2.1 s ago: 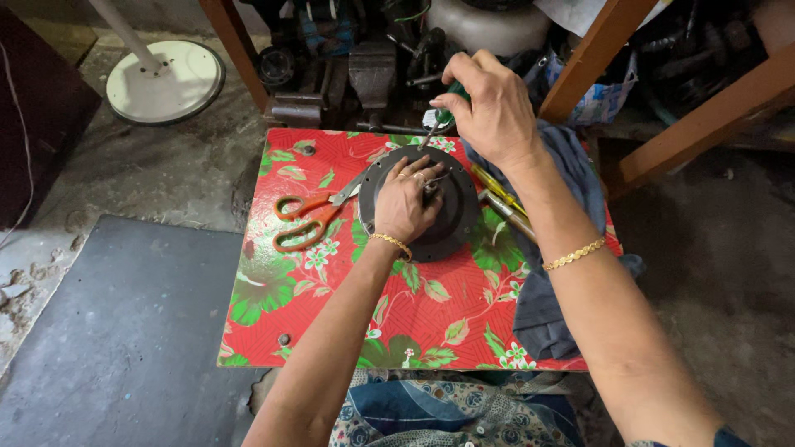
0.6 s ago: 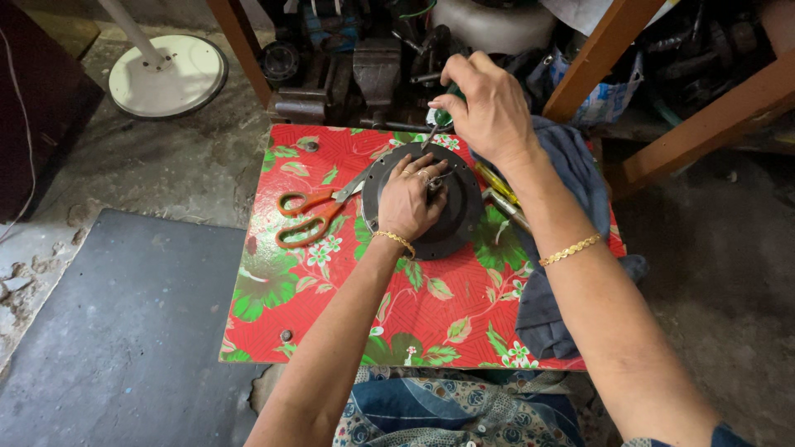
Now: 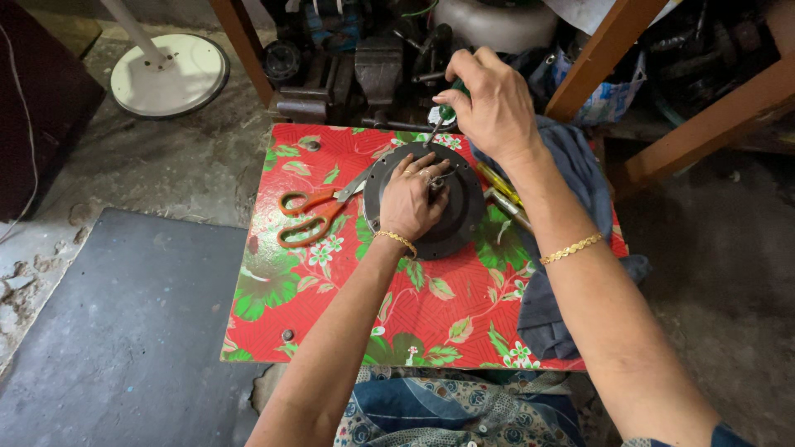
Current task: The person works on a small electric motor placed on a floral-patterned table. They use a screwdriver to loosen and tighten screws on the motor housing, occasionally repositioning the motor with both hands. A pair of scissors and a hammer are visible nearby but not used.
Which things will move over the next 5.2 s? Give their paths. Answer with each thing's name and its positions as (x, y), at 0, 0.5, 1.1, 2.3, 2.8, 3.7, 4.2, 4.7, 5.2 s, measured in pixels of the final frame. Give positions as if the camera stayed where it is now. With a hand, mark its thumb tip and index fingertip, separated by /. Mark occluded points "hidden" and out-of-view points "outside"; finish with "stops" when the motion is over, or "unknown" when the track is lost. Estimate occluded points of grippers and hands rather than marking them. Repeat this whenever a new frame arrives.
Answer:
green-handled screwdriver: (446, 114) (445, 109) (440, 112) (431, 120) (513, 145) (495, 229) stops
wooden-handled hammer: (513, 211) (513, 211) (513, 211) (513, 211) (513, 211) (513, 211) (513, 211) (540, 232) (526, 208)
left hand: (445, 192)/(448, 162) (444, 190)/(447, 163) (443, 192)/(446, 164) (442, 189)/(439, 161) (443, 186)/(423, 154) (407, 183)/(363, 179) (384, 167)/(364, 181) (374, 177)/(370, 194) (400, 188)/(369, 191)
right hand: (435, 97)/(455, 75) (453, 89)/(454, 68) (451, 94)/(449, 77) (419, 84)/(442, 76) (537, 135)/(533, 158) (423, 192)/(425, 173) (411, 178)/(438, 180) (523, 245)/(528, 228) (520, 224)/(537, 220)

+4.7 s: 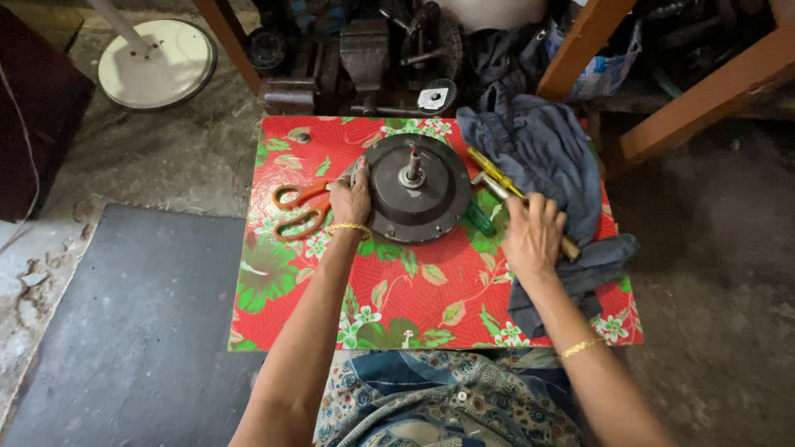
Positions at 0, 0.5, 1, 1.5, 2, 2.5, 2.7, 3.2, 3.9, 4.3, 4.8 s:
green-handled screwdriver: (475, 215) (475, 215) (475, 215) (475, 215) (475, 215) (475, 215) (475, 215) (475, 215) (475, 215) (504, 146) (406, 108)
wooden-handled hammer: (522, 210) (509, 189) (449, 197) (458, 178) (450, 212) (434, 207) (431, 193) (450, 196) (489, 169) stops
left hand: (362, 162)/(360, 179) (386, 173)/(358, 176) (389, 176)/(362, 177) (392, 175)/(354, 180) (390, 175)/(371, 175) (390, 175)/(365, 178) (391, 176)/(362, 179) (387, 172)/(368, 174) (359, 164)/(361, 168) stops
right hand: (510, 222)/(514, 206) (506, 202)/(523, 198) (451, 208)/(453, 193) (463, 198)/(469, 168) (458, 232)/(467, 210) (440, 220)/(447, 207) (444, 214)/(451, 191) (458, 212)/(470, 196) (475, 219)/(488, 203) (523, 147)/(527, 137) (413, 88)/(407, 77)

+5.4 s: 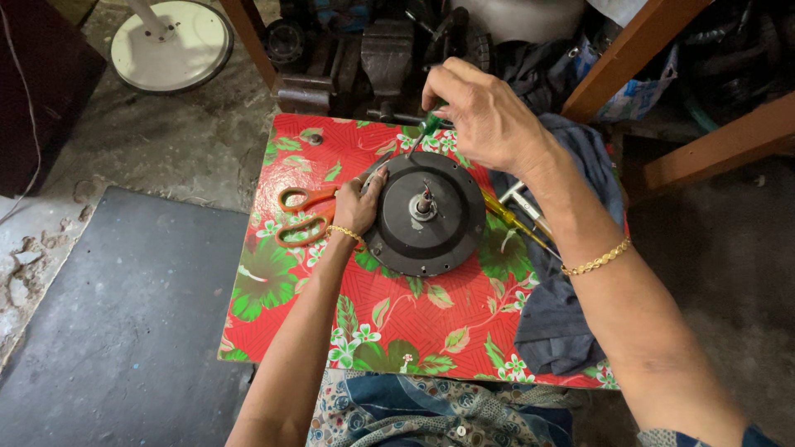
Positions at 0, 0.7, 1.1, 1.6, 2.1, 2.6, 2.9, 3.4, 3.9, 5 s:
green-handled screwdriver: (430, 125) (428, 116) (419, 129) (415, 128) (396, 134) (407, 132) (430, 131) (547, 158) (512, 150) (488, 141)
left hand: (381, 172)/(382, 174) (383, 174)/(381, 178) (382, 171)/(384, 177) (385, 174)/(382, 177) (383, 172)/(378, 174) (382, 176)/(375, 184) (379, 205)/(367, 206) (454, 164)/(411, 141) (423, 192)/(380, 164) (423, 191)/(382, 159)
right hand: (450, 109)/(434, 99) (412, 51)/(418, 106) (420, 50)/(437, 106) (391, 48)/(416, 54) (384, 123)/(394, 107) (396, 103)/(425, 91) (424, 111)/(456, 97) (555, 155)/(558, 132) (523, 145)/(529, 128) (503, 138)/(504, 123)

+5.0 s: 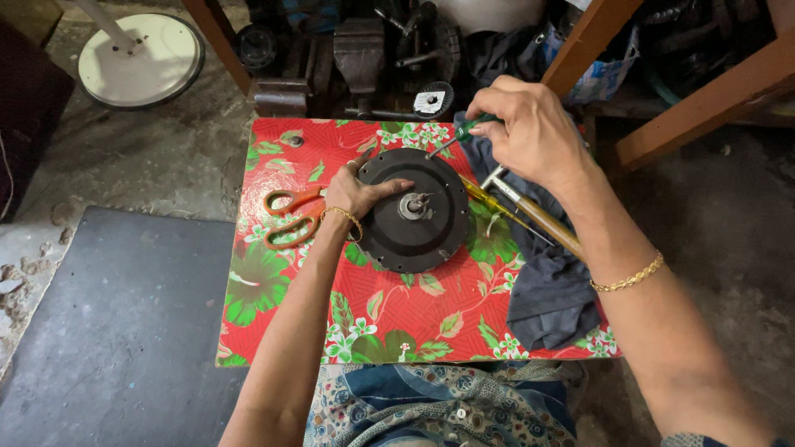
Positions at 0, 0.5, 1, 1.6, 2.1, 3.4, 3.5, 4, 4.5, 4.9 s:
green-handled screwdriver: (462, 133) (448, 129) (459, 119) (447, 128) (446, 123) (432, 129) (430, 134) (484, 119) (457, 139) (457, 139)
left hand: (405, 187)/(364, 160) (406, 186)/(367, 158) (405, 183)/(367, 159) (406, 183)/(366, 159) (406, 182)/(367, 161) (386, 180)/(346, 184) (391, 196)/(342, 203) (398, 185)/(373, 175) (387, 205)/(353, 187) (388, 204)/(351, 187)
right hand: (476, 128)/(476, 115) (447, 125)/(453, 102) (461, 116)/(473, 72) (444, 103)/(476, 85) (444, 115)/(459, 98) (439, 105)/(476, 101) (435, 112)/(469, 109) (490, 112)/(510, 100) (470, 140)/(464, 126) (475, 139)/(462, 129)

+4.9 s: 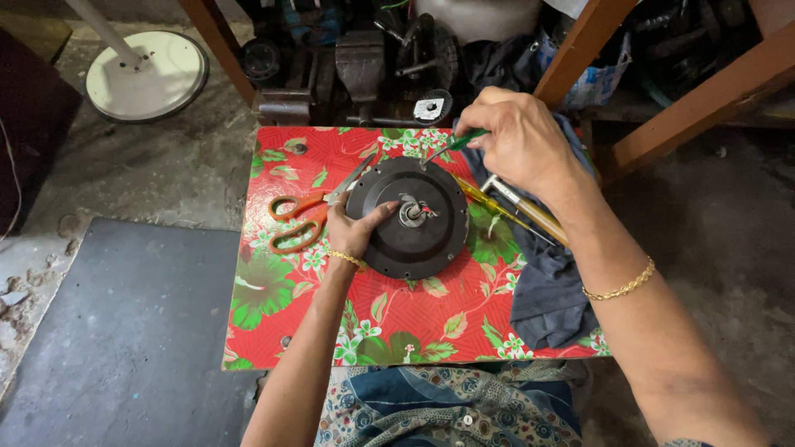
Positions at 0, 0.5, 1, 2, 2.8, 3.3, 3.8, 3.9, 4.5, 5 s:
green-handled screwdriver: (457, 142) (451, 144) (444, 143) (437, 134) (446, 127) (444, 127) (432, 151) (446, 139) (440, 134) (447, 149)
left hand: (389, 208)/(352, 192) (393, 208)/(359, 189) (394, 206)/(369, 179) (398, 203)/(370, 184) (391, 204)/(357, 184) (389, 203)/(374, 183) (393, 202)/(373, 182) (393, 204)/(369, 183) (397, 200)/(353, 169) (423, 176)/(366, 167)
right hand: (474, 141)/(462, 131) (466, 144)/(451, 135) (442, 140)/(457, 125) (432, 113)/(448, 103) (411, 92)/(428, 121) (465, 38)/(459, 90) (468, 35)/(450, 78) (486, 24)/(467, 66) (424, 123)/(459, 100) (442, 150)/(458, 130)

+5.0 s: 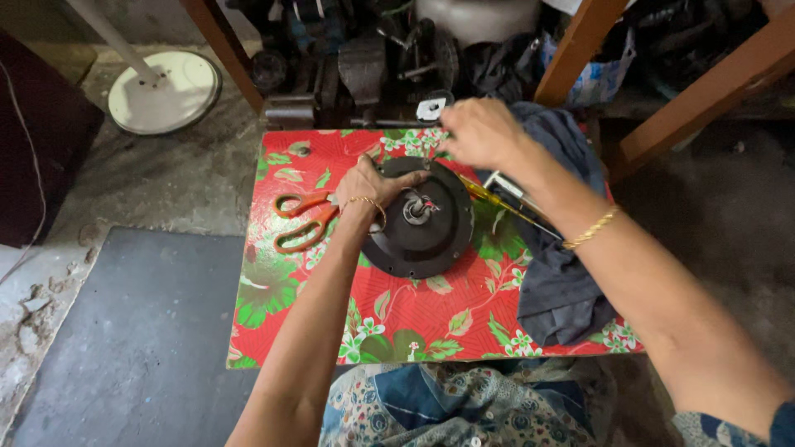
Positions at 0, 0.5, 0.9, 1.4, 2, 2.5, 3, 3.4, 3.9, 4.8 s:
green-handled screwdriver: (445, 147) (458, 148) (455, 127) (456, 130) (452, 134) (433, 149) (434, 156) (442, 149) (446, 145) (431, 146)
right hand: (439, 148)/(455, 128) (464, 165)/(459, 151) (465, 121)/(465, 106) (459, 132)/(458, 118) (460, 139)/(460, 117) (436, 136)/(435, 135) (453, 145)/(459, 140) (454, 139)/(455, 135) (448, 129)/(450, 118) (452, 137)/(457, 131)

